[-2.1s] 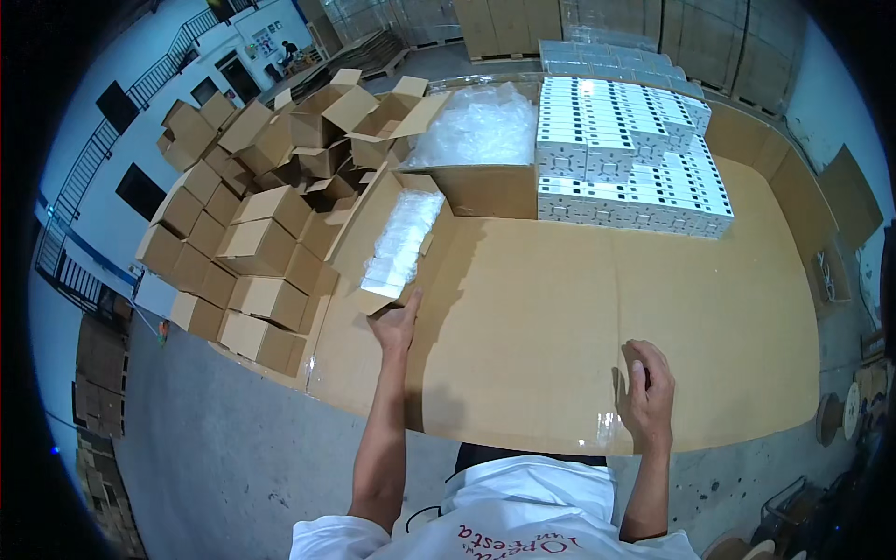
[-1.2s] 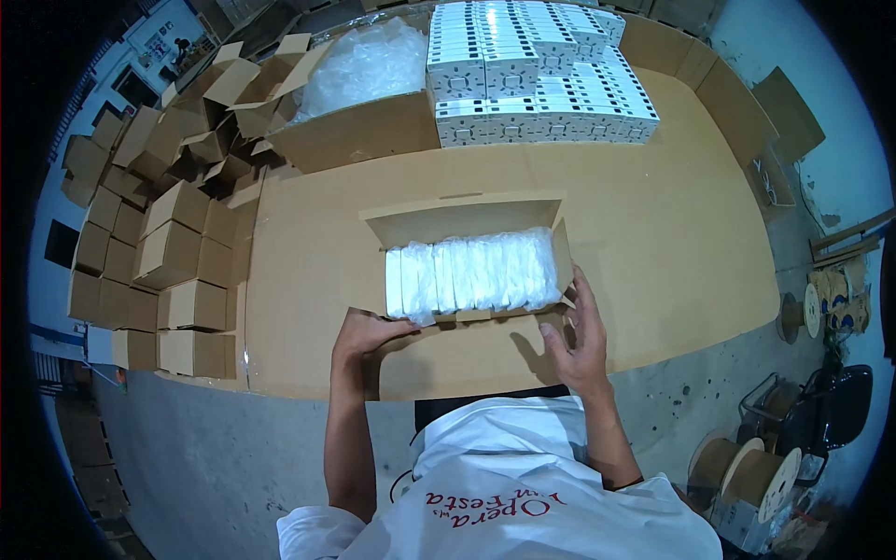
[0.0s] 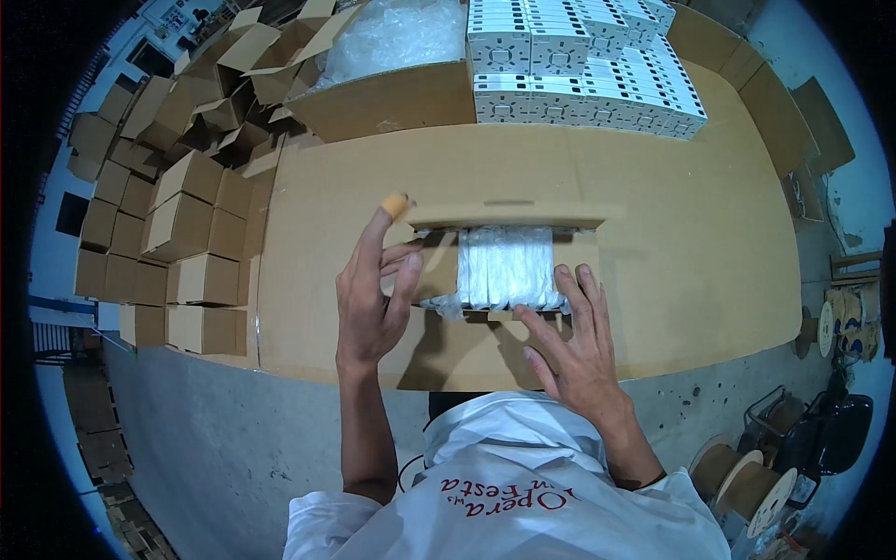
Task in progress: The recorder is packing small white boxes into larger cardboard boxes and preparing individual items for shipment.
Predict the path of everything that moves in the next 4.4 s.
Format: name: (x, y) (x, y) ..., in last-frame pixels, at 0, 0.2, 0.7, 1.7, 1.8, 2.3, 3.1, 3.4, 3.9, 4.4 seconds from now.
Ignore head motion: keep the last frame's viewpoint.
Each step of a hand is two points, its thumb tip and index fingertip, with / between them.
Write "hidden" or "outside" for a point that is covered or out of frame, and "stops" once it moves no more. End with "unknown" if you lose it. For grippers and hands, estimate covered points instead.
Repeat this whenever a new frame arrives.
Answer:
cardboard box packed with bagged white items: (507, 266) (511, 274) (514, 265) (527, 258) (525, 256) (526, 253) (533, 247) (535, 239) stops
left hand: (422, 261)/(395, 210) (436, 313)/(423, 262) (439, 298)/(435, 286) (464, 288)/(463, 275) (465, 285)/(464, 271) (464, 283)/(467, 272) (472, 284)/(479, 276) (475, 280)/(479, 271) (474, 280)/(478, 268) (517, 300)/(512, 270)
right hand: (532, 352)/(519, 311) (535, 353)/(523, 315) (553, 358)/(548, 321) (557, 321)/(570, 306) (542, 318)/(555, 297) (539, 314)/(550, 295) (605, 278)/(610, 270) (611, 270)/(614, 259) (624, 265)/(622, 254) (556, 298)/(559, 284)

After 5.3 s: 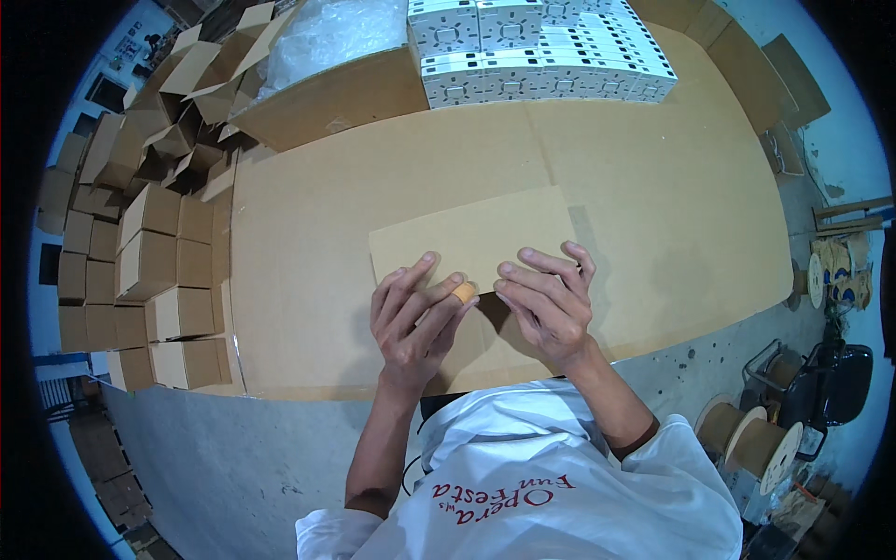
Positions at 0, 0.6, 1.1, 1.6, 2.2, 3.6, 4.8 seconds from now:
cardboard box packed with bagged white items: (473, 248) (465, 261) (468, 252) (470, 252) (380, 276) (138, 372) (137, 329)
left hand: (466, 299)/(459, 295) (451, 311)/(440, 312) (457, 301)/(444, 306) (420, 306)/(344, 260) (235, 318)/(253, 300) (233, 365)/(229, 361) (219, 234)/(207, 224)
right hand: (502, 296)/(499, 290) (500, 299)/(505, 294) (506, 292)/(515, 289) (527, 302)/(536, 211) (401, 351)/(407, 276) (146, 417)/(120, 390) (447, 309)/(435, 296)

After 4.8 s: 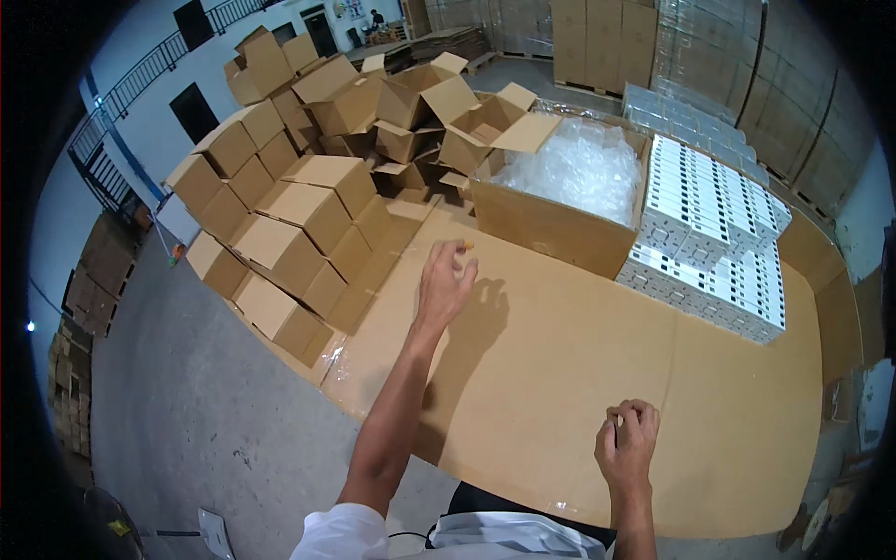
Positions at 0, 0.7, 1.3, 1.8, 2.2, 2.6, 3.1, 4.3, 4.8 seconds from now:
empty open cardboard box: (414, 95) (423, 89) (388, 63) (458, 294) (478, 339) (514, 339) (491, 340) (456, 256) (462, 254)
left hand: (471, 264)/(463, 246) (431, 104)/(380, 77) (379, 87)/(343, 75) (387, 275)/(373, 248) (461, 302)/(461, 276) (435, 327)/(431, 305) (518, 449)/(492, 419) (489, 342)/(438, 312) (498, 327)/(465, 313)
right hand: (615, 425)/(616, 414) (623, 397)/(622, 386) (621, 401)/(619, 390) (626, 415)/(628, 403) (615, 418)/(626, 394) (579, 439)/(600, 389) (545, 471)/(546, 414) (548, 485)/(549, 431) (561, 477)/(562, 426)

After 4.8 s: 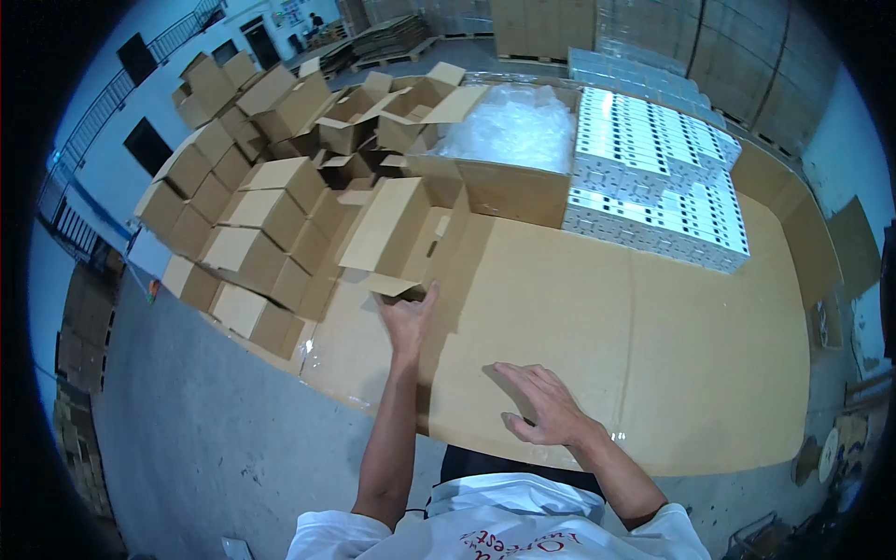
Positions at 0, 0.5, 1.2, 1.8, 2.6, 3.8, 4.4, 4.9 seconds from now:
small white box with red logo: hidden hidden hidden (745, 125) (737, 125) (759, 209) (589, 277) (586, 262)
left hand: (433, 285)/(403, 280) (484, 344)/(464, 325) (630, 345)/(635, 327) (655, 305)/(656, 295) (644, 311)/(645, 298) (621, 337)/(622, 325) (554, 270)/(564, 263) (567, 269)/(561, 239)
right hand: (513, 417)/(502, 365) (541, 391)/(536, 345) (734, 212)/(739, 192) (738, 141)/(744, 122) (744, 144)/(743, 128) (762, 218)/(768, 208) (601, 293)/(603, 276) (602, 280)/(611, 274)

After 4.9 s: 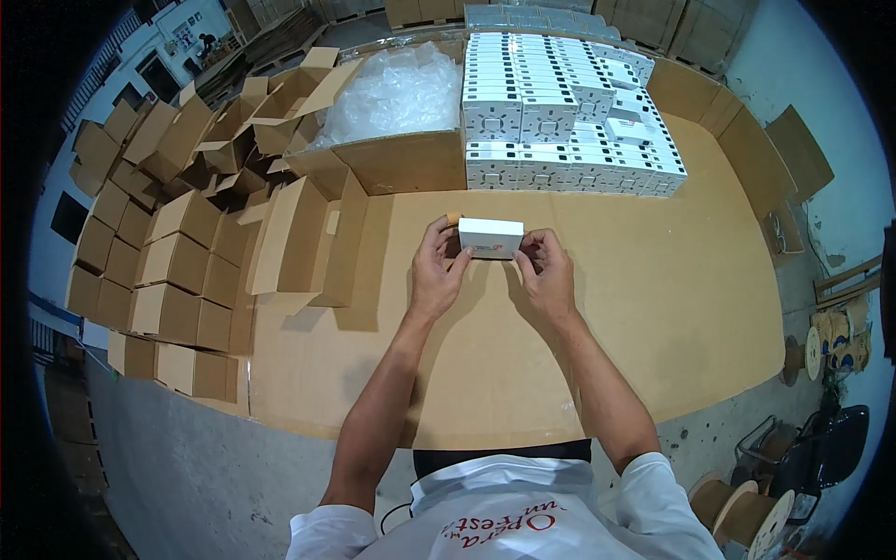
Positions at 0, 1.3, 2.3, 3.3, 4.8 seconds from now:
clear plastic bag: hidden (405, 63) (447, 81) (496, 299) (502, 359)
left hand: (470, 250)/(455, 217) (392, 57)/(389, 46) (403, 98)/(390, 77) (466, 309)/(461, 289) (490, 331)/(489, 306)
right hand: (516, 253)/(525, 244) (524, 252)/(538, 224) (553, 254)/(573, 223) (548, 286)/(546, 276) (509, 329)/(504, 326)

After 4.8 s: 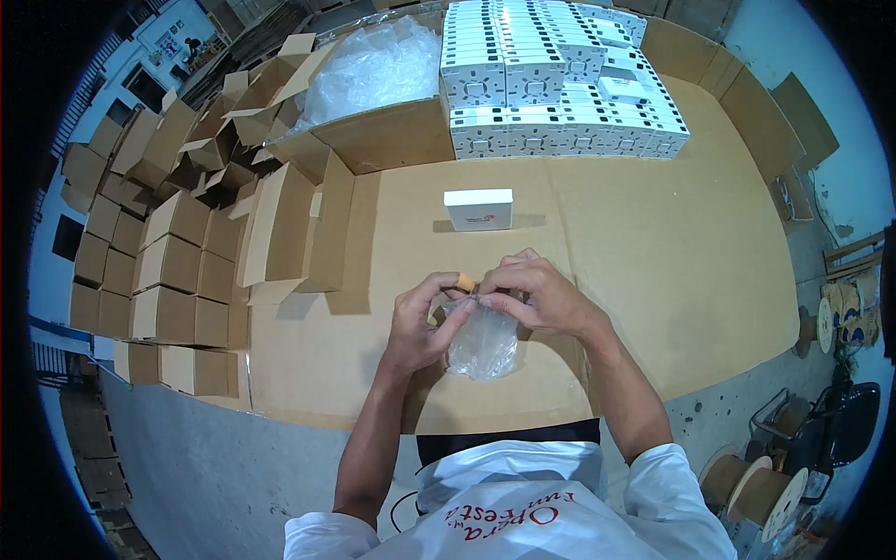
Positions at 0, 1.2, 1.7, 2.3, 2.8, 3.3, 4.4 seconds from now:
small white box with red logo: (479, 210) (479, 210) (473, 210) (497, 182) (480, 208) (483, 226) (459, 238)
clear plastic bag: (482, 337) (455, 282) (459, 279) (458, 279) (453, 280) (451, 284) (464, 278)
left hand: (468, 308)/(463, 280) (468, 308)/(444, 252) (459, 298)/(443, 256) (454, 295)/(443, 257) (449, 293)/(438, 258) (447, 293)/(438, 262) (446, 252)/(446, 233)
right hand: (486, 304)/(481, 300) (488, 285)/(488, 269) (502, 223)/(492, 193) (524, 206)/(533, 188) (513, 221)/(521, 203) (517, 228)/(522, 208) (493, 246)/(496, 232)

